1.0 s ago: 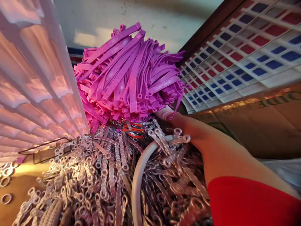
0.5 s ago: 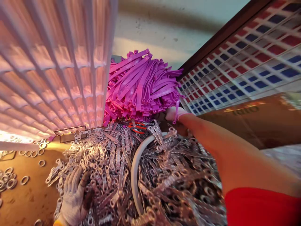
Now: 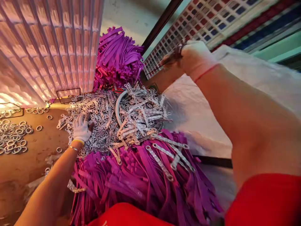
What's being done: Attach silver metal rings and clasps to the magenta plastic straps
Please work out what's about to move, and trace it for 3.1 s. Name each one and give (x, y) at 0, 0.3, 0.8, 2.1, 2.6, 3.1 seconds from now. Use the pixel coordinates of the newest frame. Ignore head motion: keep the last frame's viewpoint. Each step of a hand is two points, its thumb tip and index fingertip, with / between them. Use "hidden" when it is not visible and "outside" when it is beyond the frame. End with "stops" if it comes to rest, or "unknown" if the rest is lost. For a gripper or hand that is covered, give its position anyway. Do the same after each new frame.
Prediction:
thin black tie cord: (166, 65) (239, 154) outside hidden hidden hidden
bundle of magenta plastic straps: hidden hidden (203, 183) (191, 225) hidden outside
left hand: (91, 125)/(87, 115) (87, 136)/(84, 124) (204, 203)/(215, 189) outside unknown
right hand: (184, 47)/(175, 57) (283, 112)/(267, 119) outside/(265, 211) outside unknown

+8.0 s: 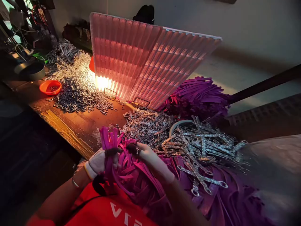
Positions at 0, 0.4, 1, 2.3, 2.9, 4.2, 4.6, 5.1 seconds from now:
thin black tie cord: hidden hidden hidden (129, 156) (142, 156) (132, 150) (129, 149) (126, 150)
bundle of magenta plastic straps: (111, 156) (127, 153) (122, 150) (116, 143) (116, 161) (120, 154) stops
left hand: (118, 151)/(119, 155) (125, 165)/(127, 163) (128, 159)/(127, 154) (118, 149)/(120, 146) (126, 175)/(127, 171) (123, 144)/(128, 150) (124, 142)/(127, 152) (121, 142)/(127, 151)
right hand: (128, 147)/(126, 152) (120, 164)/(123, 156) (136, 155)/(131, 147) (139, 168)/(139, 173) (152, 132)/(154, 139) (138, 149)/(136, 139) (131, 152)/(129, 153) (137, 159)/(127, 154)

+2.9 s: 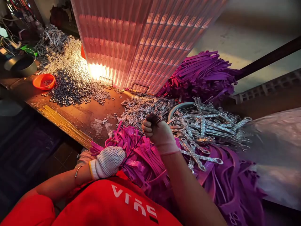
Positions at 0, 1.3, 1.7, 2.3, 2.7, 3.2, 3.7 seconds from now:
thin black tie cord: (137, 142) (125, 136) (123, 136) (121, 137) hidden hidden hidden
bundle of magenta plastic straps: (113, 148) (114, 142) (114, 141) (113, 142) (113, 144) (116, 149) (118, 149)
left hand: (122, 160)/(124, 157) (117, 132)/(122, 137) (118, 130)/(122, 138) (115, 130)/(122, 138) (115, 131)/(120, 138) (121, 135)/(125, 142) (122, 137)/(127, 144)
right hand: (146, 117)/(148, 124) (130, 134)/(128, 125) (125, 139)/(123, 139) (131, 145)/(121, 141) unknown

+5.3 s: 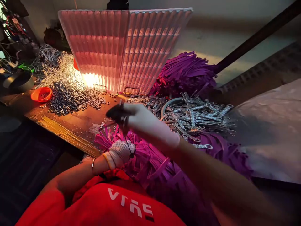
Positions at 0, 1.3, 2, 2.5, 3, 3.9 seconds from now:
thin black tie cord: (128, 143) (115, 124) (112, 124) (110, 124) (109, 127) hidden
bundle of magenta plastic straps: hidden hidden (115, 134) (104, 125) (113, 135) (120, 159)
right hand: (114, 123)/(109, 121) (123, 134)/(122, 136) (122, 133)/(122, 134) (116, 133)/(119, 138) (121, 143)/(118, 143) (128, 166)/(127, 170)

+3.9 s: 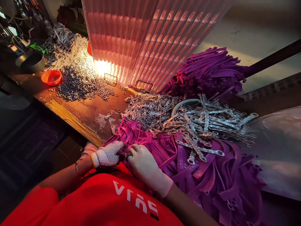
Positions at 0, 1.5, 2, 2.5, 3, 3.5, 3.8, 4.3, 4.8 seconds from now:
bundle of magenta plastic straps: (123, 149) (120, 164) (121, 166) (121, 167) (121, 167) (120, 166) (121, 164) (123, 161) (118, 160)
right hand: (130, 157)/(129, 160) (130, 164)/(126, 165) (125, 165)/(124, 165) (128, 166)/(126, 168) (130, 170)/(126, 170) (125, 164)/(127, 163) (124, 162)/(126, 159) (123, 160)/(124, 157) (128, 157)/(120, 151)

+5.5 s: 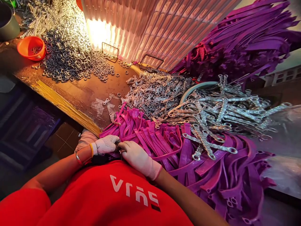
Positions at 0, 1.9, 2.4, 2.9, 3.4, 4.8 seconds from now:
bundle of magenta plastic straps: (116, 153) (120, 154) (121, 154) (117, 154) (114, 152) (119, 141)
left hand: (119, 148)/(118, 148) (119, 153)/(126, 148) (123, 153)/(127, 146) (126, 152)/(124, 146) (122, 150)/(122, 148) (119, 148)/(124, 142)

